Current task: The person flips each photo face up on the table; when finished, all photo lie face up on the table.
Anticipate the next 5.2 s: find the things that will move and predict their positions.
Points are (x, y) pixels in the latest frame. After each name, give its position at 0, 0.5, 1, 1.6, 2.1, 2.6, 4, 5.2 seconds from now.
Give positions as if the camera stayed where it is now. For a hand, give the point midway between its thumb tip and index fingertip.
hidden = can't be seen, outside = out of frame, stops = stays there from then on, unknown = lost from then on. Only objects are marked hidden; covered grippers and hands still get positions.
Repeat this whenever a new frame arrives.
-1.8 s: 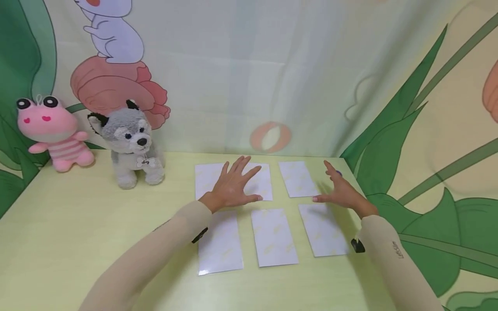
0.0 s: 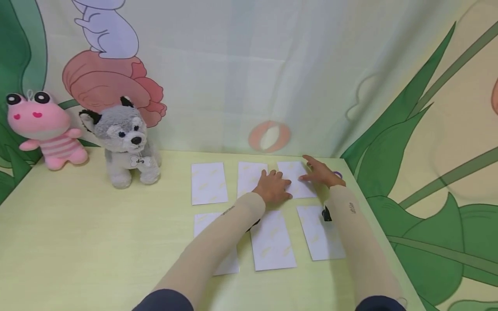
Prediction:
photo of a woman with pink blossoms: (296, 180) (297, 179) (298, 178) (298, 176) (302, 175) (304, 171) (298, 168) (296, 158)
left hand: (288, 187) (288, 188) (287, 189) (286, 190) (291, 186) (301, 184) (299, 169) (290, 154)
right hand: (297, 165) (296, 161) (298, 157) (300, 158) (301, 155) (305, 150) (307, 143) (303, 148)

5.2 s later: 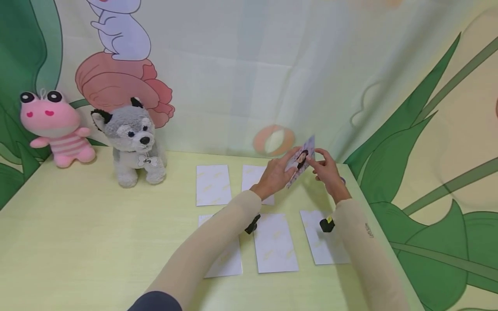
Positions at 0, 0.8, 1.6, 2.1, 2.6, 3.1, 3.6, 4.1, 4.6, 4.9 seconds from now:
photo of a woman with pink blossoms: (300, 162) (299, 161) (302, 166) (304, 169) (303, 177) (302, 181) stops
left hand: (295, 158) (292, 157) (285, 168) (289, 179) (290, 194) (290, 198) (290, 199) (291, 201) (291, 201) (293, 197)
right hand: (307, 152) (307, 159) (315, 156) (313, 155) (307, 162) (305, 166) stops

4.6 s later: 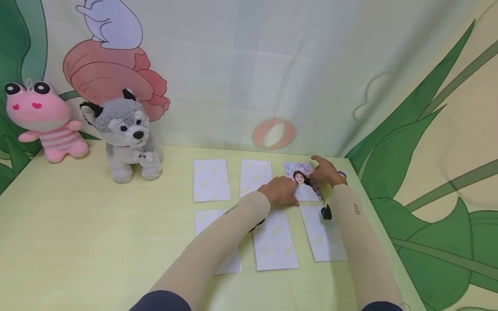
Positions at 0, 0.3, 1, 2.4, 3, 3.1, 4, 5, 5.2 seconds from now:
dark waterfall photo: (256, 176) (256, 176) (256, 176) (256, 176) (258, 181) (258, 179) (259, 178) (265, 165) (266, 165)
left hand: (291, 197) (293, 193) (261, 179) (250, 189) (249, 189) unknown
right hand: (305, 166) (306, 162) (289, 158) (265, 161) (267, 152) (267, 153) (267, 155) (275, 145) (277, 145)

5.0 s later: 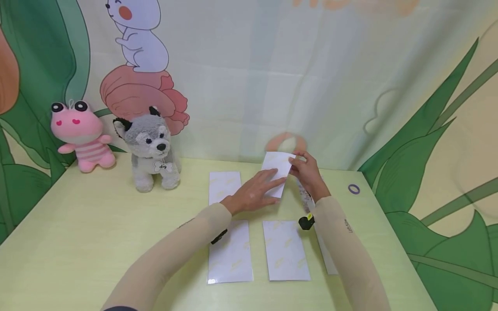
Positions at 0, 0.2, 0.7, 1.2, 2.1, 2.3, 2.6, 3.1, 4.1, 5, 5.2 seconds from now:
dark waterfall photo: (276, 174) (278, 174) (281, 167) (282, 168) (279, 170) (277, 167) (276, 168) (276, 165) (276, 173) (275, 183) (276, 184)
left hand: (280, 188) (281, 187) (277, 177) (276, 173) (274, 170) (273, 166) (272, 163) (270, 159) (264, 176) (266, 191) (267, 195)
right hand: (287, 156) (288, 156) (290, 156) (288, 155) (287, 153) (285, 154) (284, 159) (284, 163) (290, 163) (284, 167) (282, 169)

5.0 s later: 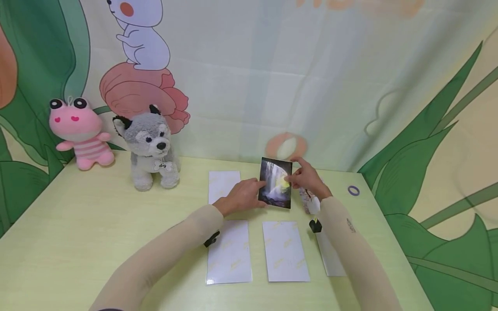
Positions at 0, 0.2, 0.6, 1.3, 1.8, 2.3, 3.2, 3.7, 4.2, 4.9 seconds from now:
dark waterfall photo: (275, 183) (276, 185) (275, 189) (274, 193) stops
left hand: (266, 192) (267, 195) (267, 199) (264, 208) (264, 208) (262, 203) (225, 193) (222, 196) stops
right hand: (285, 167) (282, 170) (281, 172) (278, 176) (278, 177) (278, 171) (246, 169) (237, 170) stops

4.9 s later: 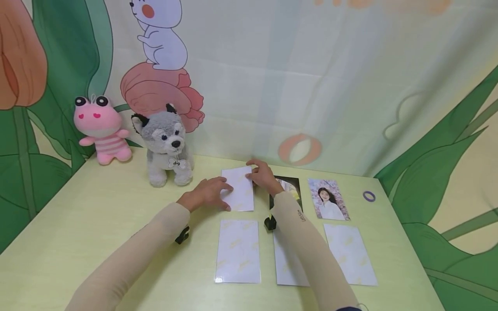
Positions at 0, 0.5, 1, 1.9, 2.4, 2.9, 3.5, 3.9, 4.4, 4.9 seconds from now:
blue aurora photo: (238, 188) (239, 183) (243, 174) (245, 167) (243, 169) (245, 169) (241, 162) stops
left hand: (233, 195) (238, 191) (248, 188) (249, 175) (247, 172) (245, 169) (239, 157) (233, 149) stops
right hand: (246, 169) (250, 163) (255, 158) (257, 155) (256, 156) (256, 156) (254, 156) (254, 160) stops

